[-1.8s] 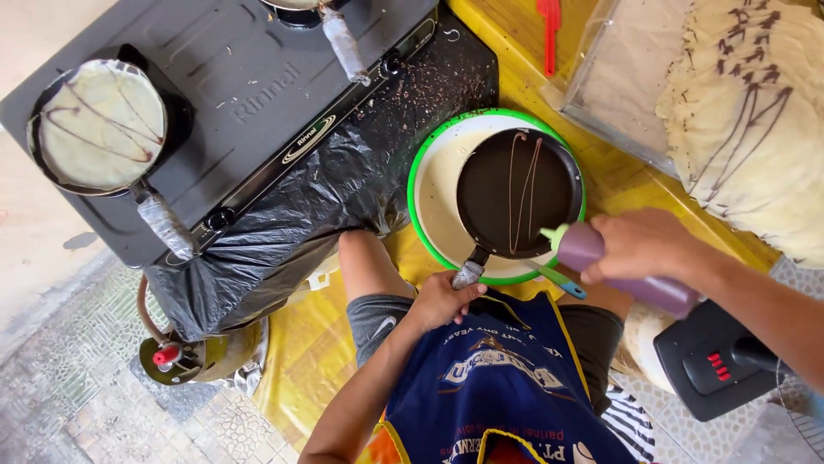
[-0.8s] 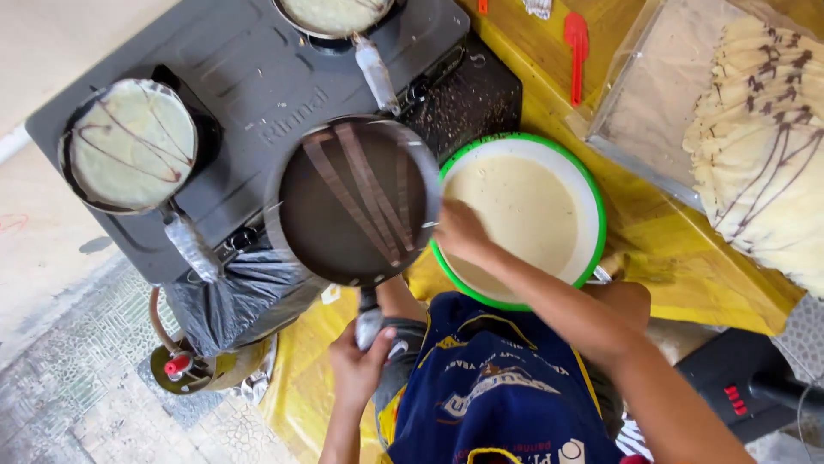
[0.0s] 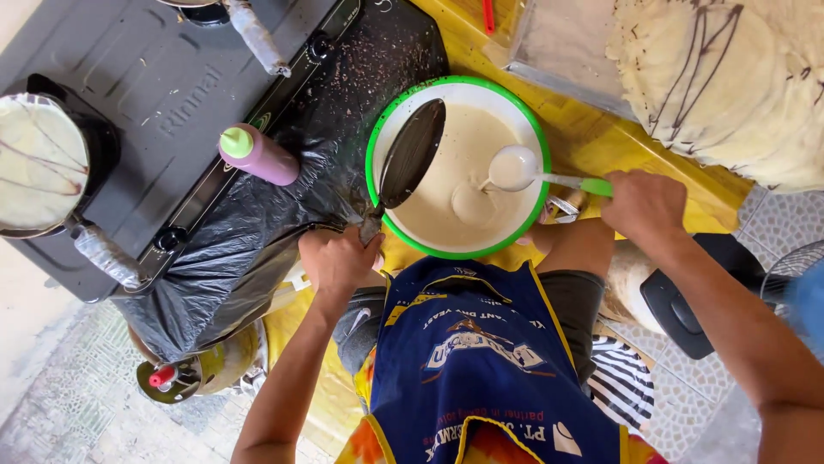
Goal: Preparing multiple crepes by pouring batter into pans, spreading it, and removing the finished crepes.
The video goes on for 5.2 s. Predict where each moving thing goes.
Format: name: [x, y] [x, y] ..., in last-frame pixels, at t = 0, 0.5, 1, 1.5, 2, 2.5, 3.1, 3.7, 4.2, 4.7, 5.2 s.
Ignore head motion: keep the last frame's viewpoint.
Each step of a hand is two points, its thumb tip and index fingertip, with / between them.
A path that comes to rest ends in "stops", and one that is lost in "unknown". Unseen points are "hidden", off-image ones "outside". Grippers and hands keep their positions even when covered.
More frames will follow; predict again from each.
small black frying pan with wrapped handle: [412, 153] [431, 148] [410, 149] [447, 127] [465, 167] [489, 160] [436, 145] [450, 171] [447, 169] [440, 162] [67, 135]
small black frying pan with wrapped handle: [28, 165] [28, 165] [28, 165] [28, 165] [28, 165] [28, 165] [28, 165] [28, 165] [28, 165] [22, 160] [97, 31]
ladle with green handle: [551, 178] [499, 170] [493, 123] [479, 158] [508, 152] [552, 130] [523, 212] [504, 236] [511, 241] [518, 246] [518, 246]
crepe with chocolate lines: [31, 165] [31, 165] [31, 165] [31, 165] [31, 165] [31, 165] [31, 165] [31, 165] [31, 165] [24, 159] [108, 28]
left hand: [382, 237]/[355, 248] [406, 221]/[397, 239] [398, 237]/[408, 255] [421, 210]/[424, 235] [431, 234]/[411, 249] [447, 261]/[440, 268] [379, 233]/[348, 242] [383, 236]/[378, 240] [389, 239]/[388, 246] [312, 223]/[311, 229] [122, 226]/[148, 238]
right hand: [607, 197]/[616, 193] [571, 211]/[559, 184] [567, 174]/[554, 148] [557, 205]/[542, 179] [556, 202]/[562, 175] [621, 198]/[615, 167] [554, 243]/[555, 225] [522, 252]/[518, 242] [407, 256]/[405, 235] [67, 245]/[93, 254] [238, 175]/[203, 157]

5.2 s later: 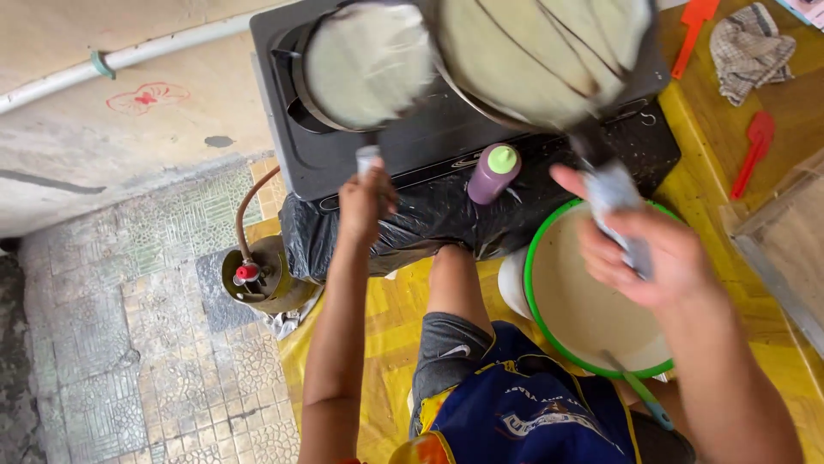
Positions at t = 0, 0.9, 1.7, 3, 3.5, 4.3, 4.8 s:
small black frying pan with wrapped handle: [367, 67] [327, 77] stops
small black frying pan with wrapped handle: [541, 45] outside [701, 184] [608, 291] [620, 274] [432, 177] [582, 234]
purple squeeze bottle with green cap: [493, 174] [493, 174] [493, 174] [687, 312] [734, 378] [511, 171] [511, 171]
ladle with green handle: [636, 387] [636, 387] [636, 387] [636, 387] [636, 387] [647, 368] [653, 356]
crepe with chocolate lines: [541, 45] hidden outside stops
left hand: [378, 161]/[384, 181] [442, 268]/[462, 300] [702, 410]/[678, 332] [550, 358]/[535, 360] [556, 351]/[543, 356] [448, 315]/[438, 321] [521, 308]/[495, 305]
right hand: [614, 220]/[558, 179] outside [698, 359]/[662, 348] [660, 327]/[689, 286] [688, 374]/[714, 331] [495, 219]/[527, 181] [658, 373]/[661, 379]

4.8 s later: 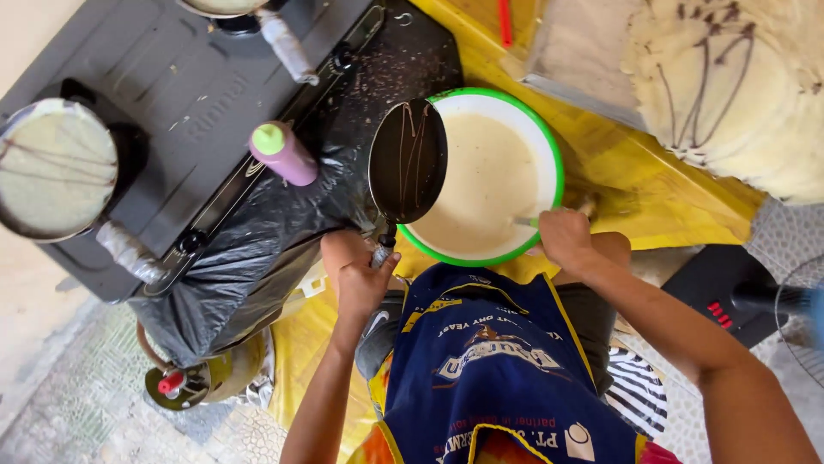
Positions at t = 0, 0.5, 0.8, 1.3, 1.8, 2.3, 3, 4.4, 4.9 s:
small black frying pan with wrapped handle: [407, 161] [426, 154] [442, 166] [420, 148] [437, 112] [476, 172] [515, 159] [461, 164] [451, 153]
ladle with green handle: [530, 222] [575, 197] [550, 192] [522, 144] [521, 170] [523, 170] [538, 162] [556, 149] [529, 225]
left hand: [395, 259]/[376, 270] [397, 241]/[369, 253] [414, 234]/[406, 261] [401, 223]/[403, 250] [440, 223]/[445, 239] [451, 228]/[438, 249] [463, 259]/[459, 276] [427, 256]/[418, 271] [399, 252]/[366, 259]
right hand: [544, 232]/[548, 236] [630, 218]/[628, 203] [610, 227]/[609, 197] [595, 193]/[581, 168] [605, 220]/[587, 197] [571, 216]/[572, 189] [599, 221]/[602, 192] [594, 206]/[608, 182] [566, 257]/[565, 232]

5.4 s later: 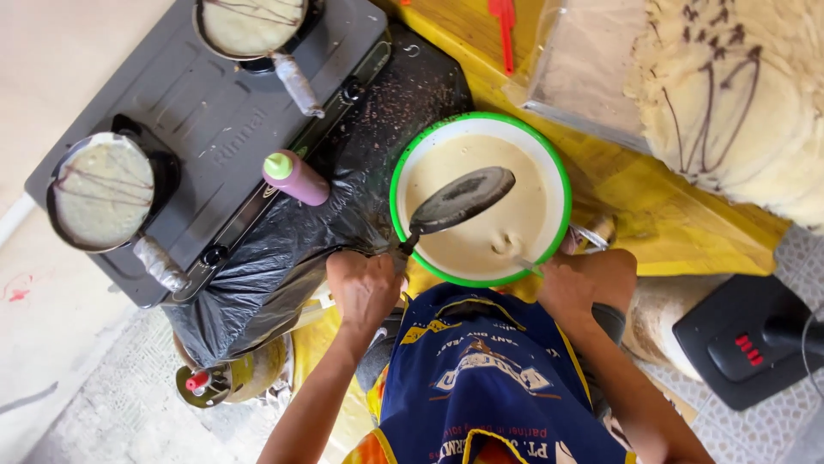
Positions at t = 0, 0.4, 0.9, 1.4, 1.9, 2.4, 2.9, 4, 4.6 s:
small black frying pan with wrapped handle: [462, 200] [463, 198] [447, 196] [391, 100] [258, 5] [259, 18] stops
small black frying pan with wrapped handle: [251, 18] [251, 18] [251, 18] outside [534, 36] outside outside [220, 265] [441, 222]
purple squeeze bottle with green cap: [296, 178] [296, 178] [296, 178] [296, 178] [296, 178] [296, 178] [296, 178] [297, 177] [497, 228]
ladle with green handle: [528, 266] [529, 268] [544, 274] stops
crepe with chocolate lines: [251, 18] [251, 18] [251, 18] outside [533, 34] [631, 0] outside hidden hidden
left hand: [400, 268]/[387, 276] [405, 268]/[394, 275] [418, 273]/[403, 271] [396, 190]/[397, 207] [297, 65]/[312, 79] [419, 219]/[446, 247] [442, 230]/[462, 252] [289, 352]/[297, 362] [430, 309]/[427, 326]
right hand: [538, 276]/[546, 276] [538, 275]/[543, 263] [340, 97]/[361, 81] [304, 4]/[298, 22] [606, 154]/[572, 146] [771, 38]/outside [803, 32]/outside [283, 194]/[303, 151] [484, 250]/[497, 209]

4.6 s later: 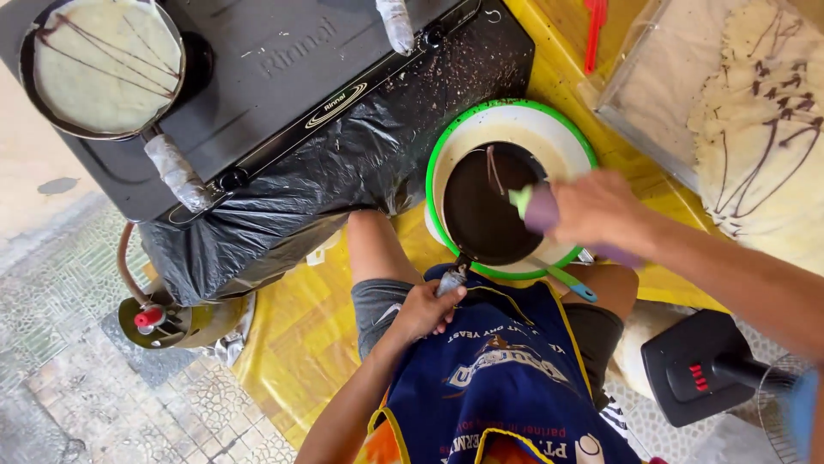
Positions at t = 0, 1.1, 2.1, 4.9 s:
small black frying pan with wrapped handle: [497, 202] [252, 101] [677, 333] hidden
purple squeeze bottle with green cap: [566, 222] hidden [358, 103] [358, 103]
small red spatula: [594, 32] [594, 32] [652, 387] [558, 43]
left hand: [463, 289]/[453, 305] [339, 253]/[341, 267] [598, 344]/[574, 342] unknown
right hand: [545, 241]/[560, 203] [371, 148]/[383, 78] [666, 407]/[670, 403] [785, 54]/[791, 64]

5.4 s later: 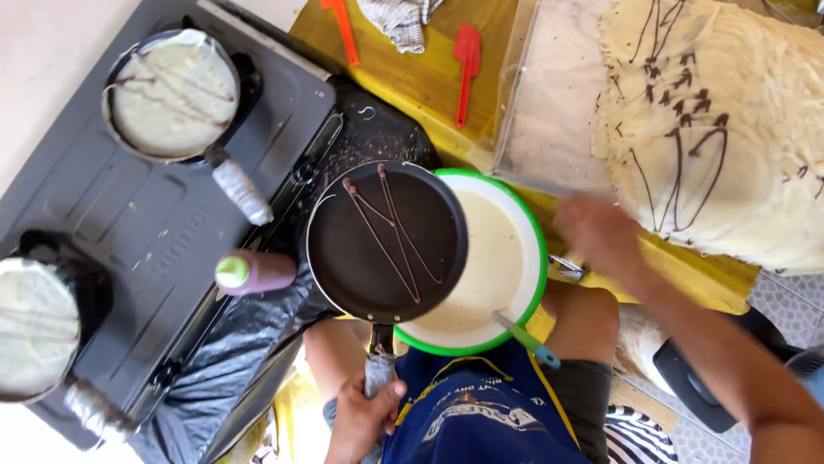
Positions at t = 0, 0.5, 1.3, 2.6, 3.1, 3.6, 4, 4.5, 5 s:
small black frying pan with wrapped handle: [386, 241] [384, 302] [431, 269] [452, 264] [478, 294] [507, 290] [521, 295] [415, 262] [389, 266]
ladle with green handle: [525, 338] [516, 301] [520, 309] [494, 305] [526, 282] [555, 295] [545, 313] [555, 278] [526, 287]
left hand: [404, 382]/[395, 391] [387, 401]/[382, 435] [403, 340]/[398, 358] [416, 333]/[417, 357] [438, 374]/[423, 388] [452, 394]/[447, 402] [458, 399]/[449, 404] [396, 378]/[389, 387] [381, 367]/[374, 386]
right hand: [566, 219]/[567, 229] [540, 336]/[531, 308] [589, 357]/[591, 325] [570, 365]/[568, 338] [584, 346]/[592, 315] [624, 372]/[625, 345] [625, 381]/[615, 357] [598, 342]/[605, 318] [579, 334]/[571, 319]

